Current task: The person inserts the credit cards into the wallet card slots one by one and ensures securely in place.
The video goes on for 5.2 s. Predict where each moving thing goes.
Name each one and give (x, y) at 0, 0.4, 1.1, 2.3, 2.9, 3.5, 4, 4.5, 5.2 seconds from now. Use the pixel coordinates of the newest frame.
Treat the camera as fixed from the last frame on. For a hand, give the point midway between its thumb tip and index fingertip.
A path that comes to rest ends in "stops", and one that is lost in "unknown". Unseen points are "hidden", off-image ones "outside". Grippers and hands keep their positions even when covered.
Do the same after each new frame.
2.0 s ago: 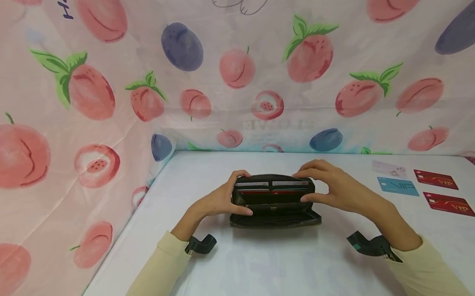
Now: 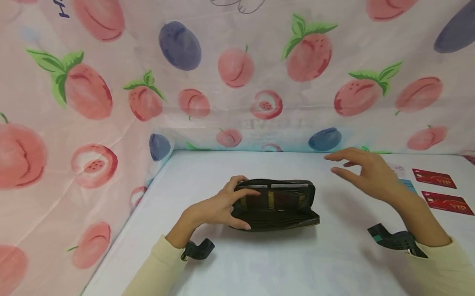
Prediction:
blue VIP card: (407, 185) (407, 185) (407, 185) (407, 185) (396, 183) (402, 184) (399, 186) (369, 179) (346, 173)
right hand: (329, 167) (412, 164) (424, 184) (404, 187) (405, 186) (411, 187) (410, 183) (381, 177) (364, 171)

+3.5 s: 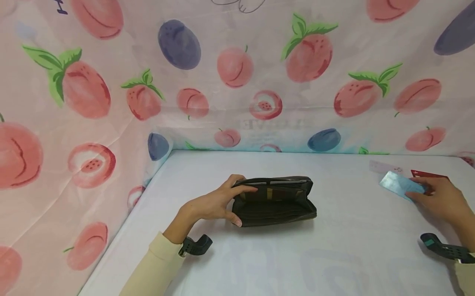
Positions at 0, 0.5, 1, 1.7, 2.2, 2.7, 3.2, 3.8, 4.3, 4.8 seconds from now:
blue VIP card: (402, 186) (400, 188) (371, 181) (349, 174) (332, 180) (303, 190) (276, 199) (267, 210) (262, 217) (259, 216)
right hand: (409, 188) (409, 184) (380, 178) (363, 172) (344, 178) (315, 187) (288, 196) (280, 212) (274, 223) (269, 221)

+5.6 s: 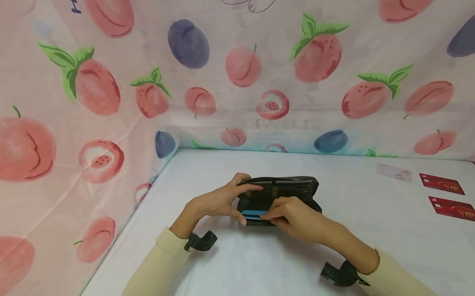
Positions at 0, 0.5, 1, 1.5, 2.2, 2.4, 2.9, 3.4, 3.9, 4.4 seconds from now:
right hand: (267, 220) (266, 219) (265, 214) (276, 216) (283, 213) stops

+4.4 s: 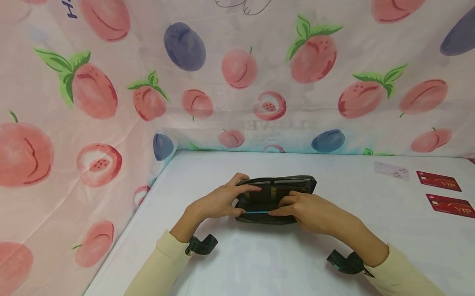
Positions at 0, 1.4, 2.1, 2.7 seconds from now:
right hand: (283, 215) (280, 215) (336, 188) (423, 177)

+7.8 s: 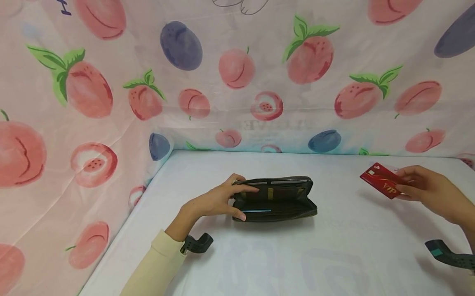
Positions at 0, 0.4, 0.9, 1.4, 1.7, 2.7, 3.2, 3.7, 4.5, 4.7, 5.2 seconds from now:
red VIP card: (384, 181) (365, 183) (341, 181) (309, 188) (300, 193) (294, 214) (294, 214) (295, 213) (291, 214) (289, 214) (287, 212)
right hand: (393, 180) (376, 181) (353, 179) (321, 185) (312, 190) (309, 216) (310, 224) (311, 215) (305, 222) (302, 222) (303, 217)

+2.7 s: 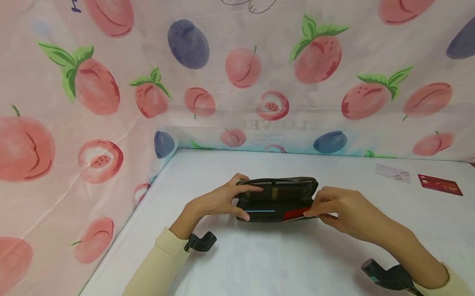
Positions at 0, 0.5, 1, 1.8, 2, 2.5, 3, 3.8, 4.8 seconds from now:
red VIP card: (299, 215) (299, 215) (300, 214) (296, 215) (294, 215) (292, 213) stops
right hand: (314, 218) (316, 226) (316, 216) (311, 224) (307, 223) (308, 218) (309, 208) (312, 195) (301, 193)

